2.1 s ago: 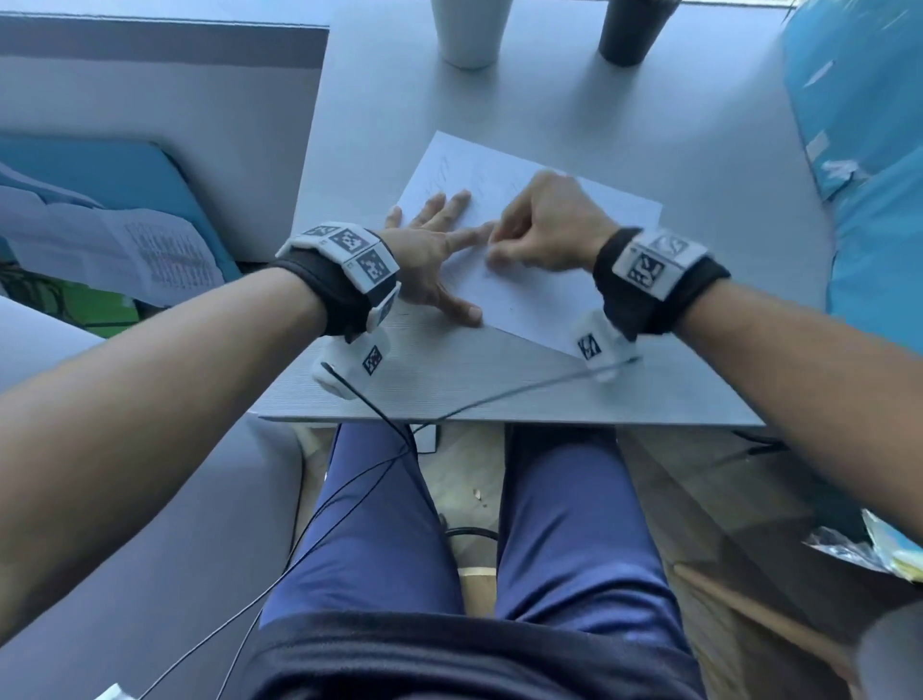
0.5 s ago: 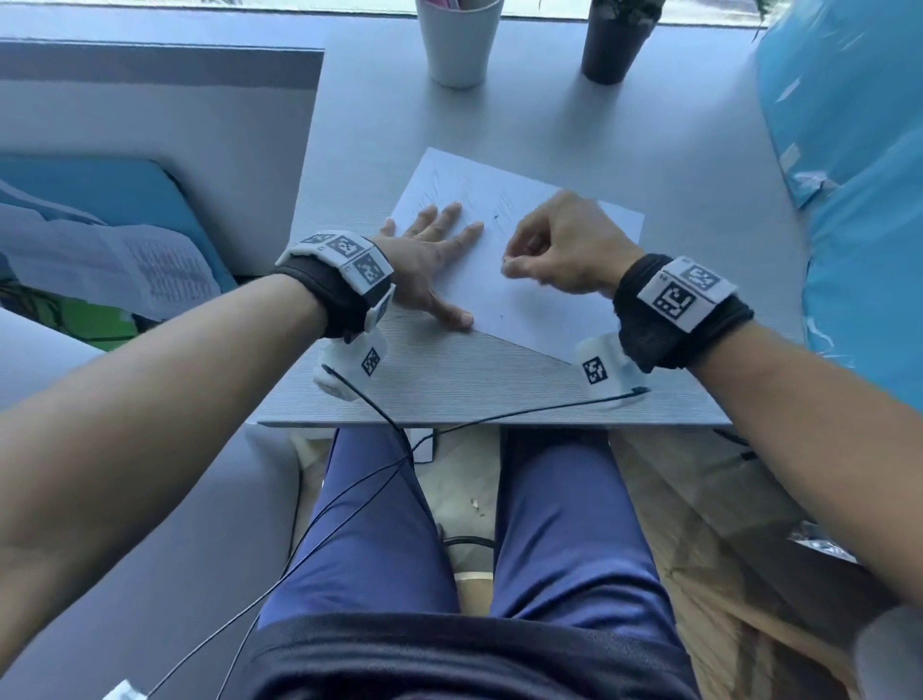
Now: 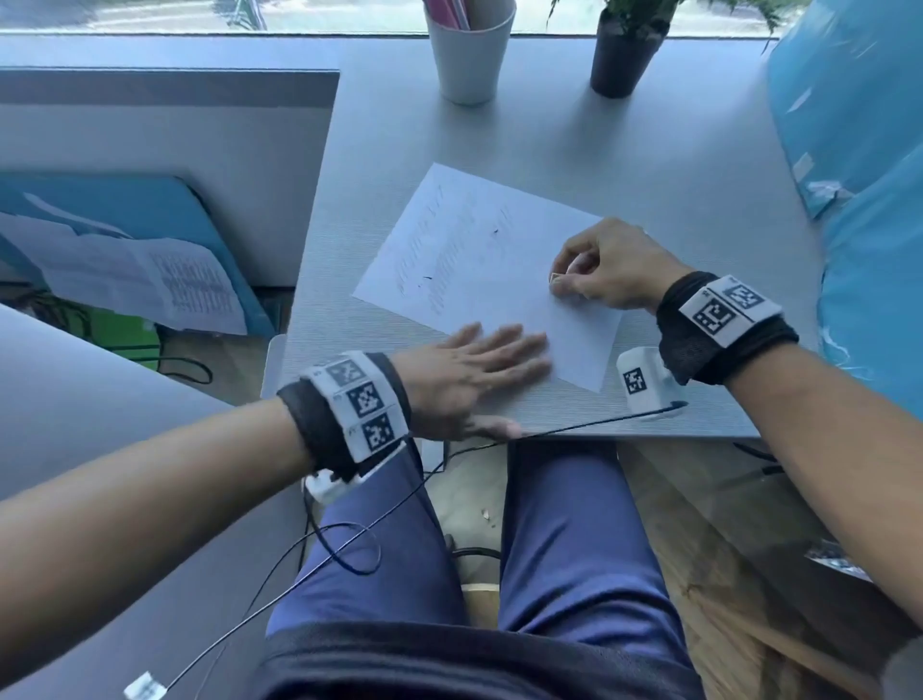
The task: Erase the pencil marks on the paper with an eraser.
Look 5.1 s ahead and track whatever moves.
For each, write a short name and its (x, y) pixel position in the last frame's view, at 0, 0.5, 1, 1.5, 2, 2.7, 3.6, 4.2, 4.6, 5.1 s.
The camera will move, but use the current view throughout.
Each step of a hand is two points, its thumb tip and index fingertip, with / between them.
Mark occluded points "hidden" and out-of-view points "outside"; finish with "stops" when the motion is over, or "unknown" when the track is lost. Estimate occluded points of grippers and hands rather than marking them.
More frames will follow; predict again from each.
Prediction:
small white eraser: (554, 279) (554, 278) (554, 280) (481, 280) (485, 248) (482, 249) (496, 209) (499, 257) (503, 253) (565, 242)
left hand: (518, 427)/(546, 355) (532, 408)/(559, 343) (468, 329)/(481, 229) (466, 333)/(482, 220) (473, 332)/(482, 217) (473, 331)/(477, 215) (471, 331)/(478, 214) (465, 338)/(481, 217) (463, 341)/(481, 217) (522, 364)/(543, 276)
right hand: (554, 287)/(556, 285) (554, 286)/(557, 284) (557, 288)/(557, 288) (481, 277)/(488, 276) (487, 247)/(491, 248) (487, 250)/(491, 249) (495, 212)/(502, 211) (503, 259)/(504, 257) (506, 255)/(506, 253) (563, 250)/(568, 247)

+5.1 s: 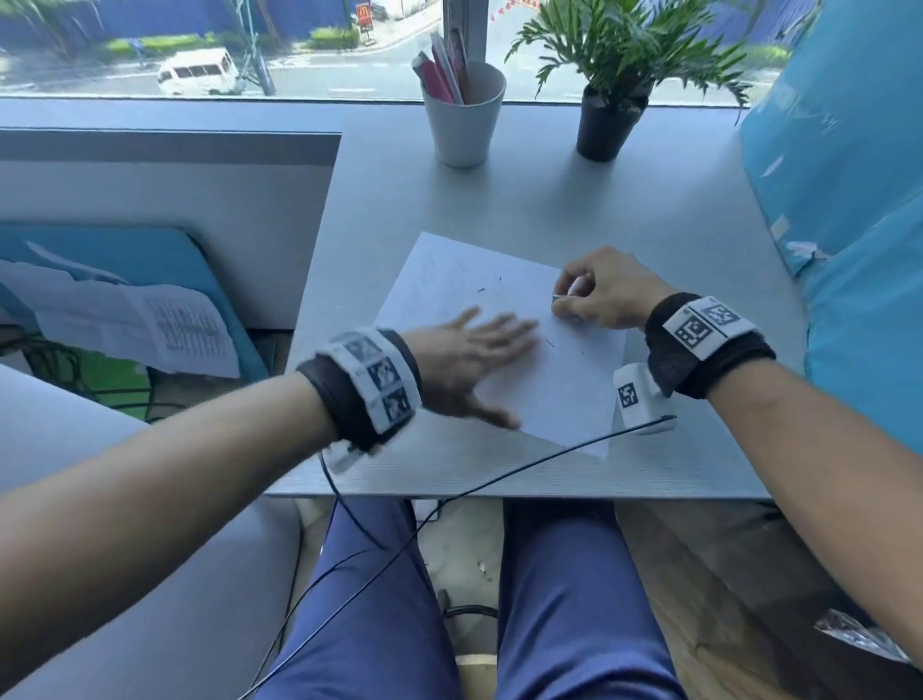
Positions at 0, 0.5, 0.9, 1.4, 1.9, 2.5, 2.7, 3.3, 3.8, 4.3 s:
small white eraser: (557, 300) (558, 300) (557, 300) (513, 272) (506, 290) (507, 275) (513, 269) (486, 295) (485, 289) (493, 267)
left hand: (516, 423)/(535, 334) (534, 384)/(530, 301) (521, 382)/(536, 316) (498, 359)/(484, 256) (499, 364)/(487, 257) (501, 365)/(479, 252) (503, 365)/(482, 251) (502, 364)/(469, 250) stops
right hand: (555, 308)/(560, 305) (557, 308)/(559, 307) (556, 309)/(559, 307) (513, 270)/(517, 269) (507, 289)/(510, 289) (506, 279)/(510, 282) (510, 274)/(515, 274) (494, 286)/(499, 286) (491, 284)/(497, 282) (491, 269)/(496, 266)

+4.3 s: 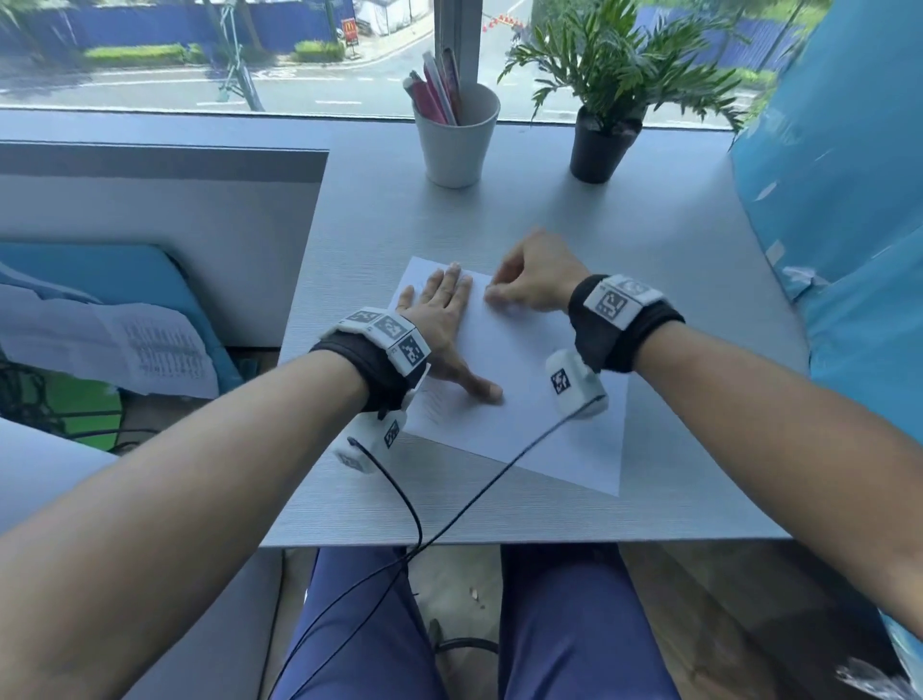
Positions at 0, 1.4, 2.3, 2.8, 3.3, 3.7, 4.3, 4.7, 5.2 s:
small white eraser: (489, 293) (562, 326) (512, 317) (553, 364) (465, 290) (426, 297) (437, 287) (429, 303) (432, 299)
left hand: (501, 398)/(465, 273) (493, 360)/(482, 277) (495, 368)/(471, 271) (513, 397)/(523, 330) (451, 389)/(420, 275) (452, 389)/(421, 274) stops
right hand: (487, 296)/(492, 292) (560, 328)/(565, 328) (508, 319)/(514, 319) (551, 368)/(557, 366) (467, 293)/(470, 294) (429, 293)/(434, 292) (436, 291)/(441, 290) (433, 304)/(437, 301) (434, 302)/(439, 300)

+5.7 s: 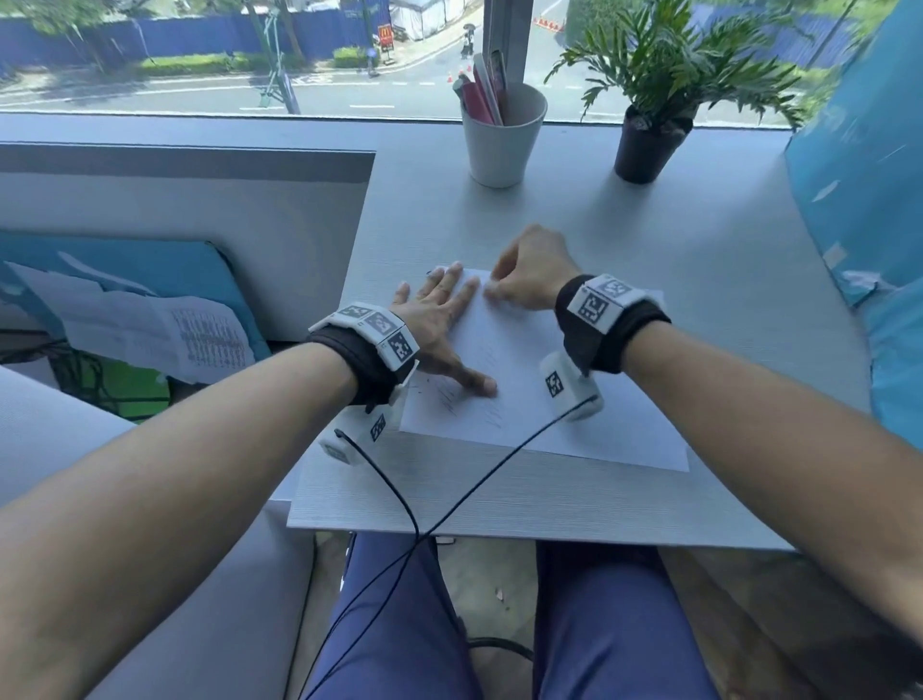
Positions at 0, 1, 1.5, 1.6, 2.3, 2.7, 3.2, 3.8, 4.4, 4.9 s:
small white eraser: (489, 289) (498, 292) (500, 299) (479, 330) (494, 311) (475, 354) (478, 356) (498, 324) (492, 336) (497, 333)
left hand: (494, 389)/(473, 276) (496, 394)/(481, 280) (496, 395)/(484, 280) (497, 397)/(483, 280) (497, 403)/(483, 278) (495, 406)/(483, 280) (495, 409)/(484, 278) (497, 431)/(490, 299) stops
right hand: (486, 290)/(491, 289) (496, 295)/(503, 292) (498, 305)/(504, 299) (485, 329)/(490, 322) (493, 318)/(497, 312) (483, 349)/(488, 344) (485, 357)/(490, 351) (497, 324)/(501, 324) (495, 338)/(503, 337) (498, 334)/(506, 332)

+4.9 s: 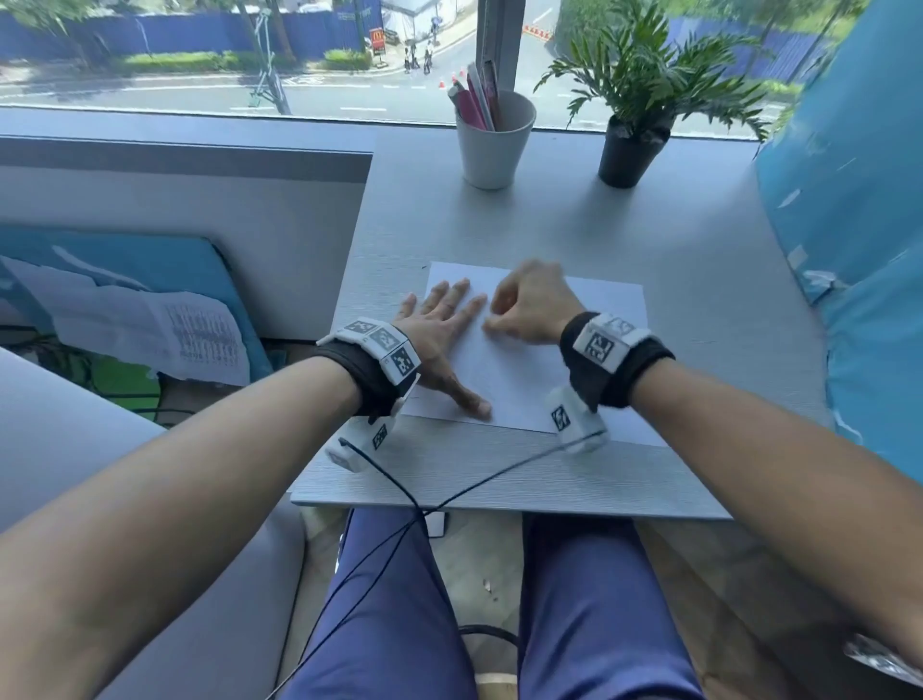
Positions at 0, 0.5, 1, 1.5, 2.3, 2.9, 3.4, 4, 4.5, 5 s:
small white eraser: (487, 323) (468, 382) (493, 314) (487, 339) (558, 348) (549, 336) (553, 333) (477, 353) (467, 379) (476, 369)
left hand: (487, 414)/(483, 292) (485, 424)/(484, 293) (488, 423)/(484, 294) (485, 425)/(483, 295) (479, 374)/(474, 295) (467, 372)/(439, 301) (471, 343)/(440, 280) (465, 410)/(481, 324) stops
right hand: (489, 324)/(496, 322) (477, 387)/(479, 384) (495, 318)/(497, 313) (491, 340)/(493, 339) (558, 351)/(564, 351) (546, 340)/(552, 339) (548, 339)/(554, 339) (475, 362)/(479, 350) (469, 380)/(469, 377) (478, 374)/(479, 372)

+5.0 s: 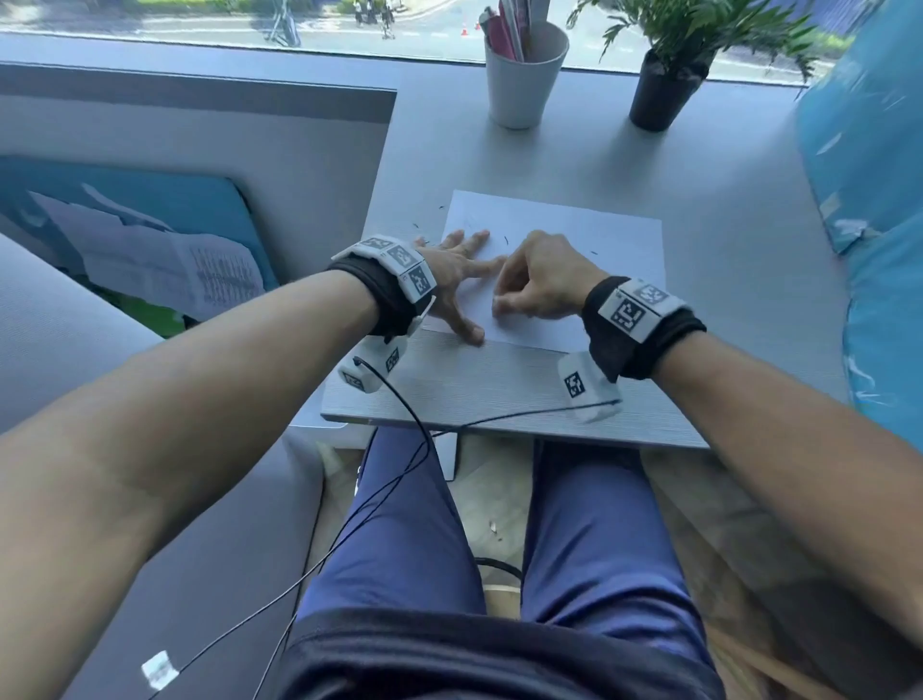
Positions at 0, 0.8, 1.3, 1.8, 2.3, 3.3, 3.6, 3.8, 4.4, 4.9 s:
white sheet of paper with pencil marks: (548, 271) (548, 271) (548, 271) (548, 271) (548, 274) (566, 260) (566, 264) (546, 250) (524, 243) (525, 241)
small white eraser: (496, 302) (504, 308) (573, 294) (574, 295) (583, 289) (607, 276) (604, 283) (595, 260) (583, 276) (540, 323)
left hand: (481, 346)/(505, 256) (480, 345)/(509, 253) (481, 342)/(499, 253) (493, 348)/(477, 280) (517, 335)/(522, 280) (473, 287)/(459, 241) (487, 304)/(467, 302) (493, 311)/(506, 300) (533, 346)/(571, 264) (532, 350)/(577, 258)
right hand: (498, 307)/(499, 305) (505, 314)/(505, 311) (576, 291)/(582, 294) (572, 296)/(578, 296) (579, 296)/(587, 293) (608, 280)/(610, 278) (607, 278)/(610, 272) (599, 265)/(595, 262) (584, 285)/(582, 280) (546, 324)/(547, 320)

